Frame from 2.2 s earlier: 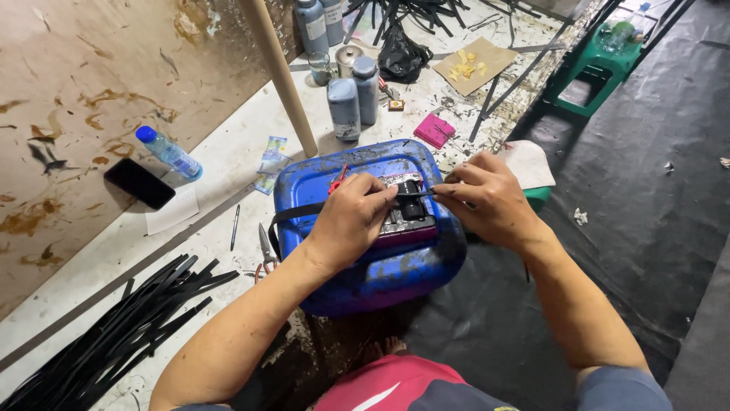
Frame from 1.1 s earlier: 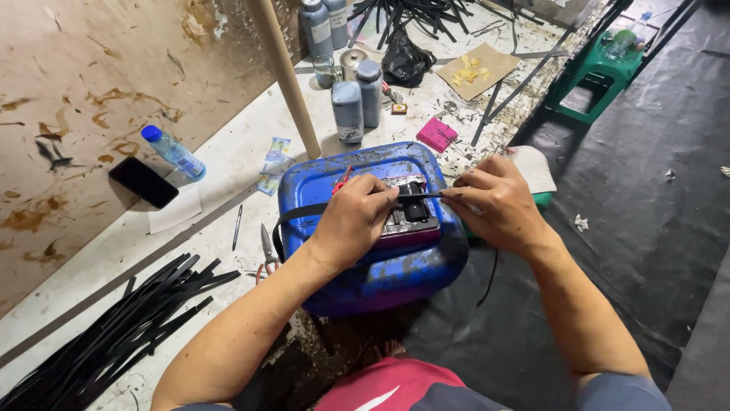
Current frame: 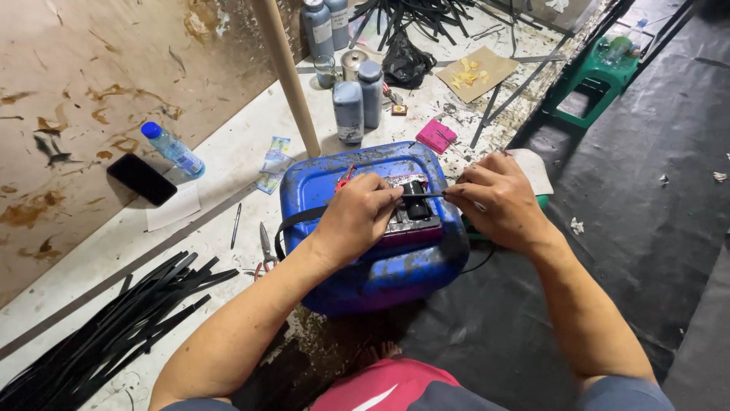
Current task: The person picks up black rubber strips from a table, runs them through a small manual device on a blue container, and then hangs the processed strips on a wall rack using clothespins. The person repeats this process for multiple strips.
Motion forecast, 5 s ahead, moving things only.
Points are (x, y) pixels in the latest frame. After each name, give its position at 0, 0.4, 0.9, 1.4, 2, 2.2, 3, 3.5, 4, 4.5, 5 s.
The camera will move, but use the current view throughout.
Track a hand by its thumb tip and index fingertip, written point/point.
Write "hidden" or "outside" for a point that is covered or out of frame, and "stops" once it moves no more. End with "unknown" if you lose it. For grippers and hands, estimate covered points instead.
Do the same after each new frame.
black rubber strip: (415, 195) (415, 194) (412, 195) (409, 195) (410, 195) (427, 195) (411, 195) (413, 195) (418, 196) (425, 197) (432, 196)
right hand: (447, 194)/(449, 195) (431, 193)/(433, 196) (424, 194)/(429, 197) (417, 195)/(422, 197) (421, 194)/(424, 196) (443, 193)/(445, 195) (416, 196)/(419, 198) (421, 195)/(425, 197) (425, 195)/(430, 196) (431, 194)/(438, 198) (436, 196)/(442, 198)

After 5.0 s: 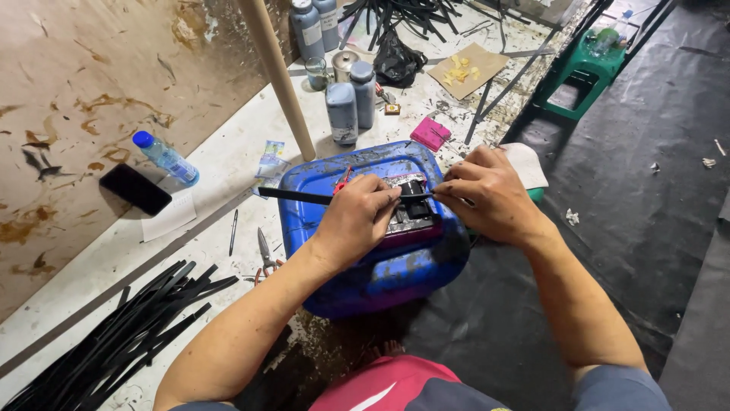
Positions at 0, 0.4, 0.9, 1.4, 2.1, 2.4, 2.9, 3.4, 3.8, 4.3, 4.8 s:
black rubber strip: (429, 195) (433, 194) (437, 194) (443, 195) (461, 207) (480, 213) (508, 235) (527, 240) (533, 246) (541, 241) (558, 250)
left hand: (396, 199)/(402, 198) (394, 199)/(401, 198) (395, 198)/(400, 199) (394, 199)/(400, 199) (392, 199)/(398, 199) (386, 197)/(394, 202) (423, 189)/(425, 181) (442, 187)/(449, 174) (454, 185)/(458, 174) (519, 235)/(506, 236) (561, 248)/(551, 259)
right hand: (433, 195)/(440, 197) (439, 194)/(445, 196) (436, 194)/(442, 196) (435, 195)/(440, 194) (419, 194)/(426, 196) (433, 191)/(442, 195) (473, 188)/(478, 192) (493, 189)/(497, 192) (508, 193)/(511, 196) (527, 225)/(524, 225) (581, 249)/(584, 244)

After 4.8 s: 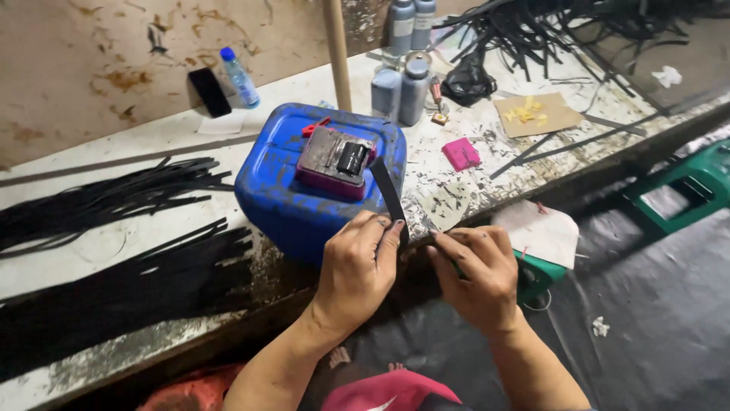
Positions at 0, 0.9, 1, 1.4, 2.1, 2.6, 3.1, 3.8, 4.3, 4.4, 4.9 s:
black rubber strip: (399, 223) (423, 256) (437, 248) (469, 195) (536, 159) (554, 148) (552, 162) (552, 168) (558, 181) (562, 182) (564, 184)
thin metal rod: (467, 156) (467, 156) (467, 156) (467, 159) (454, 172) (478, 230) (483, 247) (493, 254) (504, 262) (507, 265) (496, 258)
left hand: (399, 220)/(393, 230) (415, 244)/(416, 256) (430, 238)/(429, 251) (487, 203)/(489, 219) (540, 161)/(545, 182) (563, 150)/(565, 172) (561, 161)/(556, 187) (564, 175)/(556, 189) (569, 188)/(564, 202) (574, 190)/(569, 204) (578, 189)/(575, 210)
right hand: (432, 242)/(432, 236) (468, 222)/(468, 217) (474, 202)/(473, 198) (476, 170)/(475, 168) (468, 183)/(469, 186) (506, 238)/(501, 237) (523, 260)/(517, 259) (530, 262)/(521, 266) (543, 268)/(536, 274) (546, 270)/(541, 276) (535, 268)/(528, 272)

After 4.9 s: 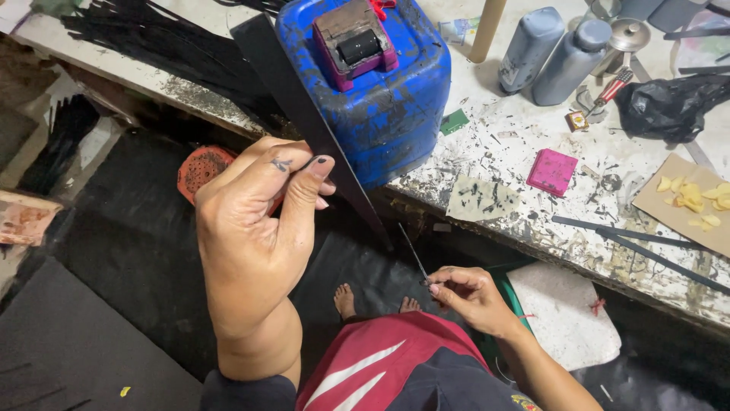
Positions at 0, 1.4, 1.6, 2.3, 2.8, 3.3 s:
black rubber strip: (323, 146) (392, 189) (381, 188) (351, 202) (267, 179) (94, 237)
thin metal rod: (413, 251) (487, 224) (490, 223) (536, 201) (532, 195) (532, 195)
left hand: (323, 158)/(321, 182) (399, 203)/(391, 224) (387, 202)/(382, 225) (345, 204)/(342, 228) (267, 182)/(269, 214) (95, 239)/(108, 270)
right hand: (432, 290)/(427, 288) (493, 245)/(490, 252) (495, 236)/(497, 246) (533, 215)/(534, 220) (428, 230)/(443, 224) (293, 245)/(306, 243)

